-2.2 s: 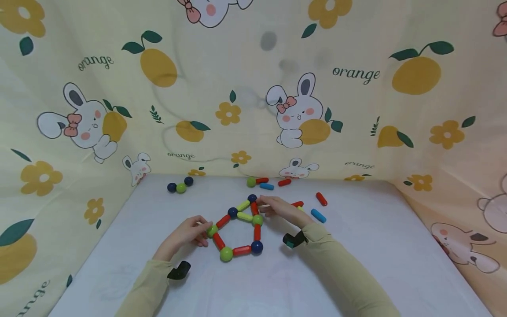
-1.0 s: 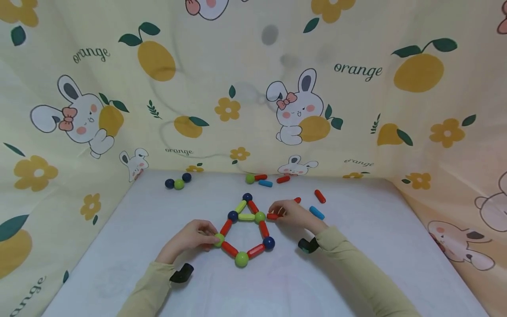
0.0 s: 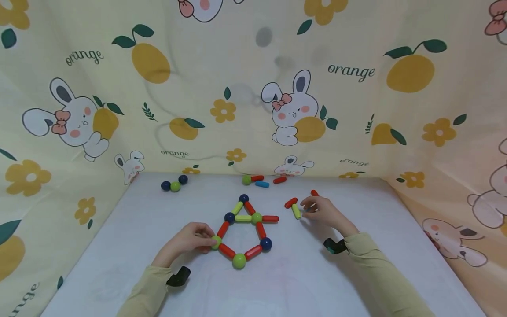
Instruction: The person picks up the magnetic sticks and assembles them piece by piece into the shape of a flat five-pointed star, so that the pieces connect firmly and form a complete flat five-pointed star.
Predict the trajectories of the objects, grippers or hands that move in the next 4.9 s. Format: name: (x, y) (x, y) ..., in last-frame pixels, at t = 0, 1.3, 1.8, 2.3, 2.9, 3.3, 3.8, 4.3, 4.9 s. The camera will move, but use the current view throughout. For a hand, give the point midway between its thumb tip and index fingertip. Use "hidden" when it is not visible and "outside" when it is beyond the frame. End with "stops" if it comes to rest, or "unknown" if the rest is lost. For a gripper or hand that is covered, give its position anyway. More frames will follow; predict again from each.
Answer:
magnetic stick and ball star frame: (242, 237) (241, 236) (241, 237) (241, 236) (242, 237) (241, 236) (244, 237) (252, 239) (264, 242)
red magnetic stick: (270, 218) (270, 218) (270, 218) (270, 218) (270, 218) (271, 219) (266, 214) (254, 209) (251, 213)
lime green magnetic stick: (296, 211) (291, 225) (276, 236) (275, 235) (276, 235) (277, 234) (276, 226) (270, 213) (266, 211)
left hand: (221, 239) (221, 239) (221, 239) (221, 240) (231, 220) (236, 212) (230, 206) (225, 215) (224, 229)
right hand: (307, 210) (296, 223) (281, 234) (281, 230) (280, 249) (275, 253) (279, 241) (285, 226) (284, 217)

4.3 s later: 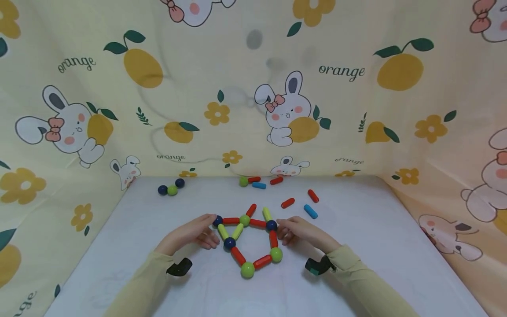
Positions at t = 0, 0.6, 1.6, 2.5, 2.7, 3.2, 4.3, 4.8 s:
magnetic stick and ball star frame: (250, 240) (261, 243) stops
green magnetic ball: (244, 181) (244, 181) (244, 181) (251, 188) (252, 190) (250, 194) (245, 193) (241, 208)
blue magnetic stick: (259, 186) (259, 186) (259, 186) (261, 187) (261, 187) (261, 197) (257, 206) (257, 206)
left hand: (222, 217) (221, 231) (247, 171) (257, 188) (259, 191) (260, 195) (256, 194) (251, 205)

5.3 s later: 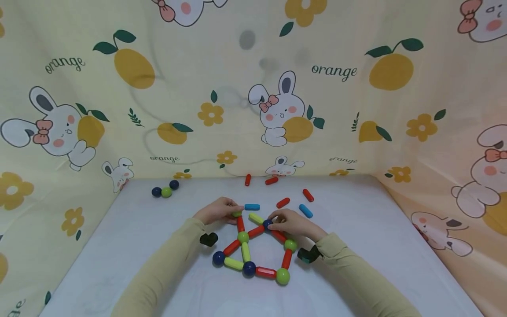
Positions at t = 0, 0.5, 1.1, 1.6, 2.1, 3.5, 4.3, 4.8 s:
magnetic stick and ball star frame: (258, 251) (258, 251) (258, 251) (257, 251) (257, 250) (230, 242) (228, 242) (235, 233)
red magnetic stick: (240, 225) (241, 225) (240, 225) (243, 225) (243, 225) (232, 217) (232, 216) (237, 209)
lime green magnetic stick: (257, 218) (256, 219) (256, 220) (255, 218) (255, 218) (245, 216) (245, 217) (249, 210)
green magnetic ball: (237, 213) (239, 213) (239, 213) (244, 212) (244, 213) (241, 207) (241, 207) (245, 200)
blue magnetic stick: (252, 207) (252, 207) (252, 207) (252, 207) (252, 207) (252, 206) (266, 218) (268, 224)
left hand: (247, 210) (248, 209) (245, 209) (248, 208) (244, 213) (205, 225) (206, 233) (212, 229)
right hand: (272, 224) (273, 224) (261, 218) (257, 219) (261, 217) (257, 204) (271, 218) (274, 223)

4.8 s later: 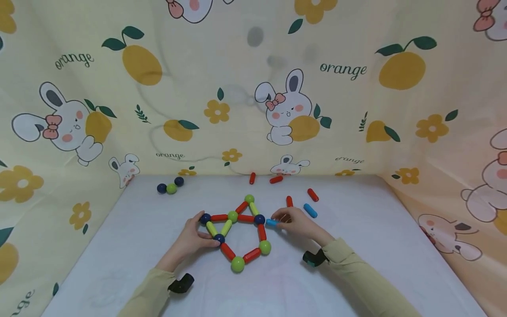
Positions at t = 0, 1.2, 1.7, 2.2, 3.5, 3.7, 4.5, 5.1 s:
magnetic stick and ball star frame: (239, 232) (241, 229) (241, 230) (241, 229) (242, 229) (241, 230) (246, 234) (257, 238)
red magnetic stick: (242, 207) (244, 205) (244, 205) (244, 205) (244, 205) (244, 205) (227, 216) (234, 238)
lime green magnetic stick: (253, 209) (257, 206) (257, 206) (257, 206) (257, 206) (257, 206) (237, 209) (233, 223)
green magnetic ball: (250, 199) (252, 197) (252, 197) (252, 197) (252, 197) (252, 197) (225, 205) (220, 230)
blue magnetic stick: (273, 223) (275, 220) (275, 220) (275, 220) (275, 220) (275, 220) (259, 205) (245, 205)
blue magnetic stick: (310, 210) (310, 210) (309, 210) (290, 227) (276, 235) (276, 235) (272, 212) (260, 203)
left hand: (216, 226) (216, 218) (210, 212) (213, 210) (212, 208) (215, 204) (220, 223) (240, 240)
right hand: (278, 222) (308, 199) (312, 210) (293, 226) (284, 240) (277, 253) (281, 229) (287, 218)

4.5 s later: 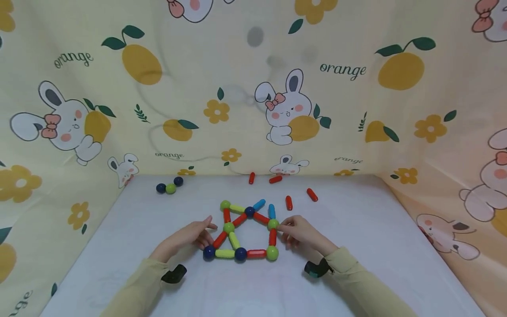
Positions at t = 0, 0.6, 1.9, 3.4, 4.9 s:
magnetic stick and ball star frame: (246, 233) (257, 238) (265, 242) stops
red magnetic stick: (227, 216) (234, 238) (246, 258) (248, 262) (248, 262)
lime green magnetic stick: (237, 209) (232, 223) (239, 244) (239, 248) (239, 248)
green magnetic ball: (225, 205) (219, 230) (230, 259) (231, 265) (231, 265)
blue magnetic stick: (259, 205) (245, 205) (238, 221) stops
blue magnetic stick: (272, 211) (260, 203) (251, 211) stops
green magnetic ball: (170, 188) (170, 188) (170, 188) (179, 194) (232, 212)
left hand: (220, 223) (240, 240) (227, 234) (187, 190) (239, 208)
right hand: (281, 228) (287, 218) (294, 218) stops

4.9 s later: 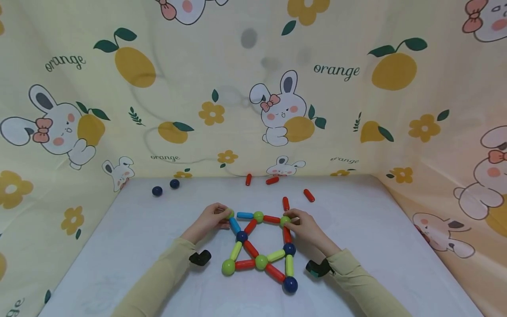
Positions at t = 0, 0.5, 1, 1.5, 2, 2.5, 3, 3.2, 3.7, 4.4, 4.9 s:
magnetic stick and ball star frame: (262, 247) (263, 246) (262, 245) (262, 246) (255, 242) (236, 238) stops
red magnetic stick: (245, 264) (245, 264) (245, 264) (246, 265) (228, 255) (207, 237) stops
lime green magnetic stick: (236, 250) (236, 250) (236, 250) (236, 252) (225, 240) (211, 224) stops
green magnetic ball: (228, 267) (228, 267) (228, 267) (229, 268) (214, 249) (197, 228) stops
blue magnetic stick: (234, 225) (234, 225) (234, 225) (236, 226) (235, 217) (231, 209) stops
green magnetic ball: (229, 214) (232, 214) (232, 214) (232, 215) (234, 206) (237, 199) stops
red magnetic stick: (286, 203) (286, 203) (286, 203) (286, 203) (286, 203) (286, 203) (285, 203) (284, 203) (281, 207) (265, 215) (265, 215)
left hand: (235, 210) (236, 210) (233, 211) (241, 251) (226, 242) (206, 224) stops
right hand: (288, 219) (288, 219) (288, 219) (288, 219) (286, 226) (280, 219) (289, 203) (289, 204) (286, 208) (269, 214) (291, 199)

